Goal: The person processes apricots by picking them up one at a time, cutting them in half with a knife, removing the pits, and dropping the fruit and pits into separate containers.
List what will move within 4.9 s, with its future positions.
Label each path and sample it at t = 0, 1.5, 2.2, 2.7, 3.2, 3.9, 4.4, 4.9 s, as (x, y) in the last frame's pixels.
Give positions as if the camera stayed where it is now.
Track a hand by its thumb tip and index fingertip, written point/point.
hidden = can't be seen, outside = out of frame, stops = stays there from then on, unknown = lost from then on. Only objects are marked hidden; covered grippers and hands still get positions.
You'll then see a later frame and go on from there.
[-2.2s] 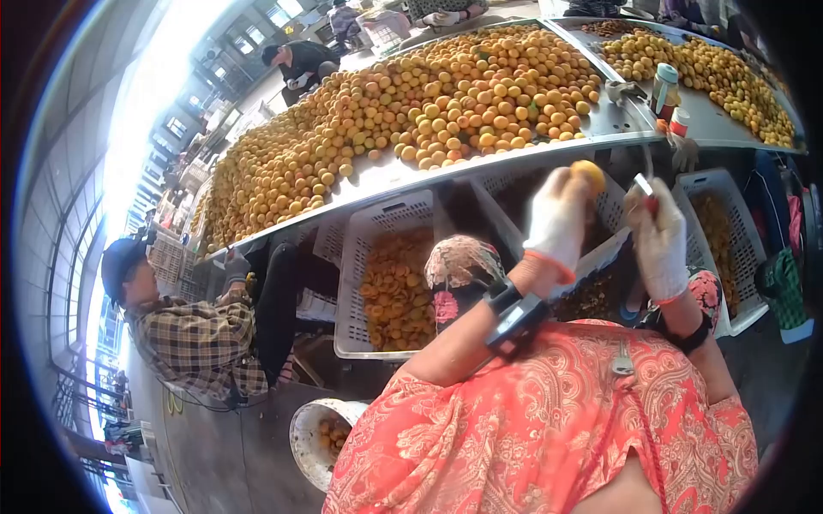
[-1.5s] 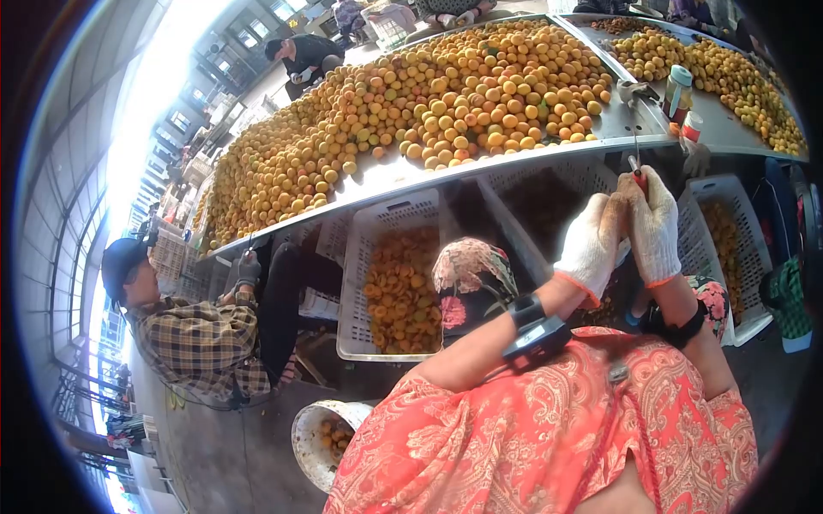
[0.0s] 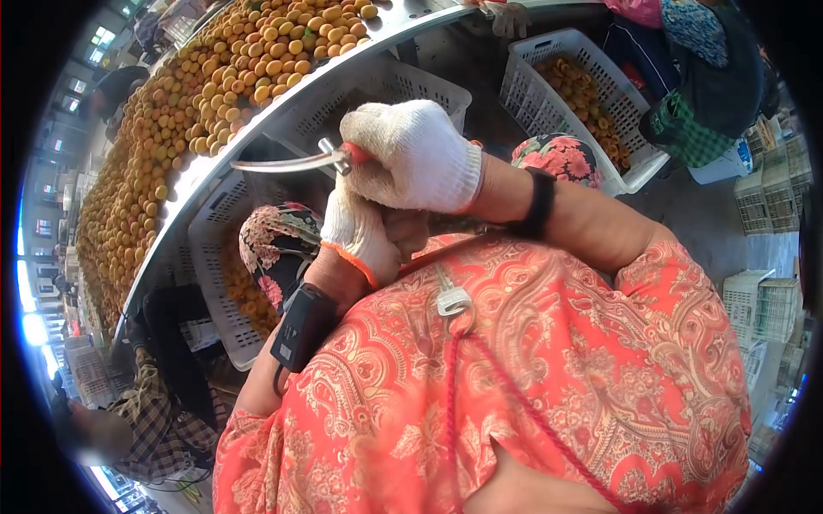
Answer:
red-handled curved knife: (321, 159) outside outside (416, 1) (322, 87) (281, 112) (259, 138) (279, 94)
orange apricot: hidden (336, 150) (338, 158) (321, 145) (311, 136) (277, 148) (276, 206) (274, 161)
left hand: (360, 140)/(393, 175) (339, 140)/(345, 134) (356, 132)/(363, 144) (368, 125)/(357, 103) (314, 104)/(335, 112) (264, 125)/(298, 117) (262, 140)/(293, 129) (250, 136)/(283, 135)
right hand: (348, 172)/(354, 153) (310, 6)/(328, 47) (360, 7)/(368, 34) (371, 17)/(386, 43) (316, 102)/(311, 96) (273, 152)/(282, 137) (271, 173)/(257, 136) (269, 142)/(277, 118)

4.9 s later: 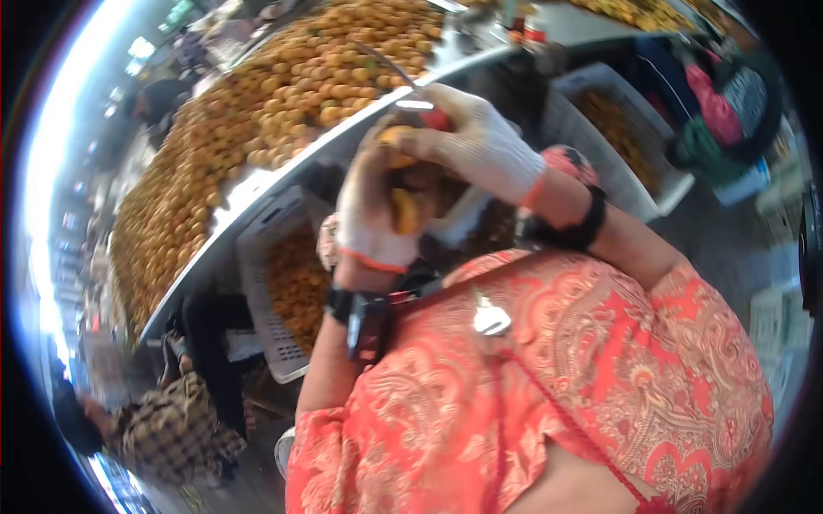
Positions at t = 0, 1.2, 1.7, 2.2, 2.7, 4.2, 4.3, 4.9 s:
red-handled curved knife: (415, 103) (485, 31) (476, 59) (483, 101) (490, 109) (452, 96) (440, 107) (428, 124)
orange apricot: (400, 161) (430, 166) (447, 172) (425, 165) (273, 234) hidden hidden hidden
orange apricot: hidden hidden hidden hidden hidden (373, 80) (391, 84) (403, 105)
left hand: (374, 136)/(407, 140) (447, 170)/(445, 140) (465, 164)/(453, 139) (405, 130)/(436, 151) (262, 210)/(267, 213) (366, 75)/(378, 65) (384, 88)/(395, 70) (402, 108)/(406, 92)
right hand: (405, 141)/(407, 123) (444, 28)/(440, 60) (447, 61)/(445, 82) (469, 61)/(471, 74) (473, 88)/(477, 99) (449, 109)/(449, 121) (441, 118)/(443, 125) (430, 145)/(435, 150)

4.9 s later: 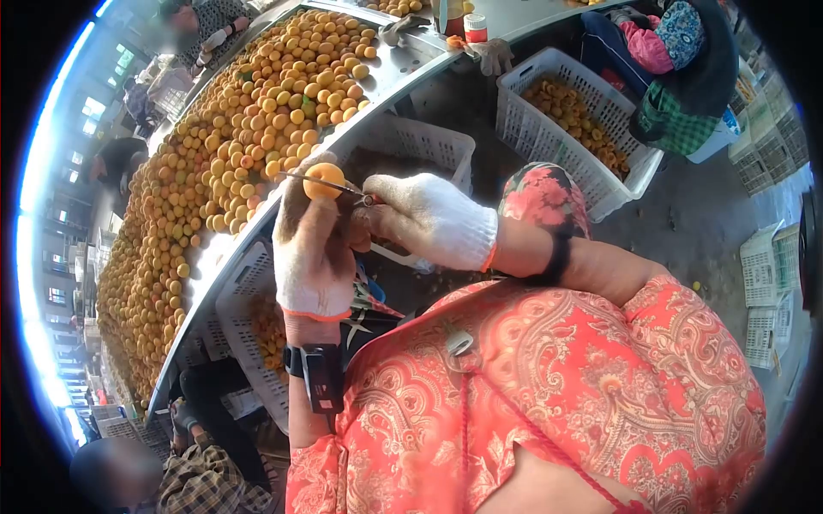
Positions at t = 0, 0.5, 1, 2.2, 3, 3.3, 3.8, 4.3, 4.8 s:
red-handled curved knife: (358, 195) (367, 188) (370, 182) (372, 183) (374, 184) (375, 184) (333, 163) (281, 244) (294, 196)
orange apricot: (324, 182) (327, 178) (337, 162) (339, 156) (365, 165) (341, 181) (334, 206) (326, 234) (318, 267)
left hand: (321, 192)/(326, 160) (328, 190)/(332, 156) (323, 170)/(335, 136) (328, 170)/(344, 147) (346, 162)/(366, 160) (321, 176)/(354, 176) (341, 204)/(357, 176) (286, 242)/(323, 227) (297, 260)/(322, 254)
right hand: (363, 223)/(372, 220) (367, 218)/(379, 202) (374, 204)/(382, 180) (377, 203)/(393, 189) (382, 202)/(393, 188) (376, 192)/(378, 187) (323, 179)/(354, 192) (279, 259)/(301, 246) (290, 221)/(303, 219)

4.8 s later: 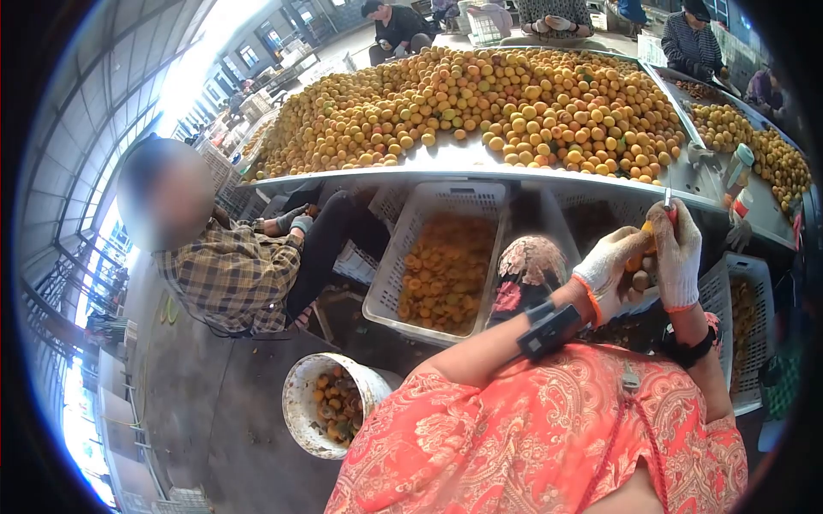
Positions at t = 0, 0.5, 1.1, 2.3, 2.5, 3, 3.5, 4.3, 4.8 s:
red-handled curved knife: (669, 202) (656, 201) (607, 194) (579, 193) (572, 199) (570, 203) (580, 201) (650, 231) (633, 240)
orange apricot: (642, 244) (632, 231) (595, 224) (571, 209) hidden hidden hidden (551, 206) (529, 194)
left hand: (645, 229)/(648, 240) (649, 233)/(642, 233) (593, 201)/(602, 216) (569, 201)/(573, 196) (571, 208)/(575, 196) (573, 216)/(579, 204) (578, 212)/(584, 206) (546, 202)/(552, 199) (524, 190)/(528, 186)
right hand: (657, 209)/(655, 215) (649, 207)/(644, 214) (596, 199)/(598, 201) (578, 206)/(573, 204) (577, 217)/(571, 206) (573, 222)/(573, 213) (588, 218)/(582, 213) (646, 240)/(647, 237) (631, 250)/(631, 254)

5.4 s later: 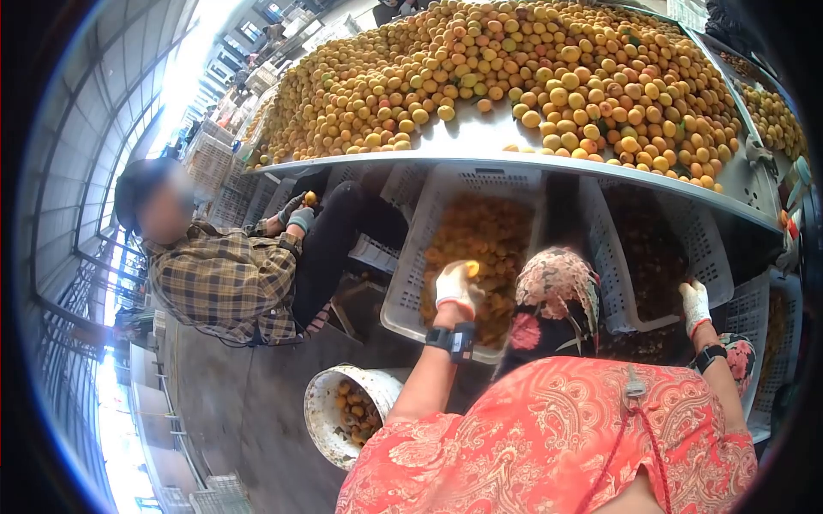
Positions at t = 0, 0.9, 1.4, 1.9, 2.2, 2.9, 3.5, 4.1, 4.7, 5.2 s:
red-handled curved knife: (688, 276) (654, 298) (648, 298) (669, 273) (689, 272) (717, 291) (750, 277) (735, 293) (735, 293) (736, 284)
yellow apricot: hidden hidden hidden hidden hidden hidden (727, 215) (747, 271) (746, 270) (737, 263)
left hand: (465, 264)/(468, 260) (486, 318)/(487, 321) (475, 331)/(475, 321) (461, 263)/(463, 262) (587, 163)/(591, 159) (664, 164)/(662, 152) (728, 219)/(727, 192) (750, 282)/(749, 250) (750, 271)/(751, 257) (744, 274)/(742, 256)
right hand: (681, 284)/(678, 279) (652, 310)/(653, 304) (653, 312)/(650, 303) (664, 289)/(663, 288) (685, 293)/(686, 286) (714, 308)/(714, 306) (744, 296)/(742, 292) (729, 312)/(729, 308) (730, 308)/(733, 301) (727, 307)/(726, 296)

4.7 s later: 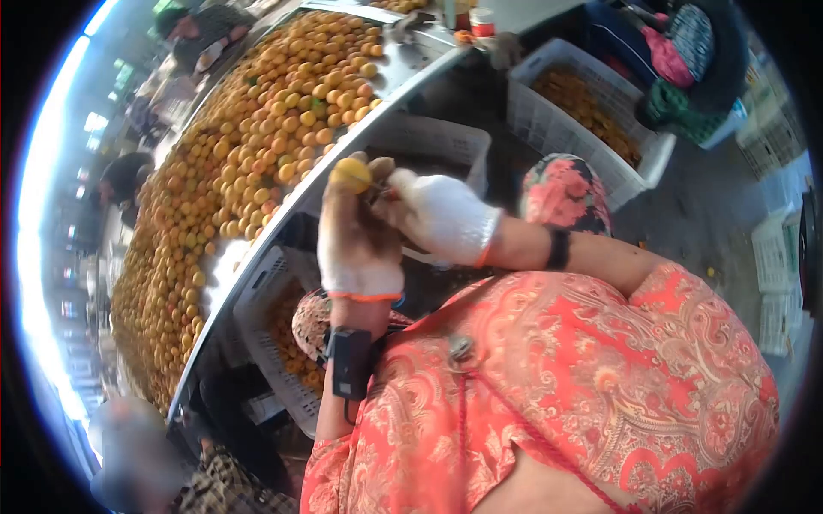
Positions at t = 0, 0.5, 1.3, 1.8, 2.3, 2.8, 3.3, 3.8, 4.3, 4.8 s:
red-handled curved knife: (379, 191) (376, 183) (332, 223) (348, 188) (345, 176) (355, 154) (346, 191) (364, 196) (372, 183) (377, 236)
yellow apricot: (350, 176) (344, 181) (311, 223) (349, 243) hidden hidden hidden hidden hidden hidden
left hand: (342, 178)/(354, 157) (349, 182)/(349, 167) (287, 227)/(322, 214) (368, 256)/(349, 211) (368, 227)/(390, 232) (356, 188)/(384, 181) (351, 200)/(391, 176) (367, 204)/(408, 208) (368, 197)/(405, 180) (405, 230)/(437, 247)
right hand: (383, 209)/(394, 193) (386, 208)/(385, 199) (341, 244)/(353, 249) (339, 210)/(346, 208) (342, 197)/(349, 207) (354, 176)/(369, 171) (357, 209)/(369, 194) (372, 221)/(382, 202) (371, 200)/(386, 192) (395, 250)/(399, 230)

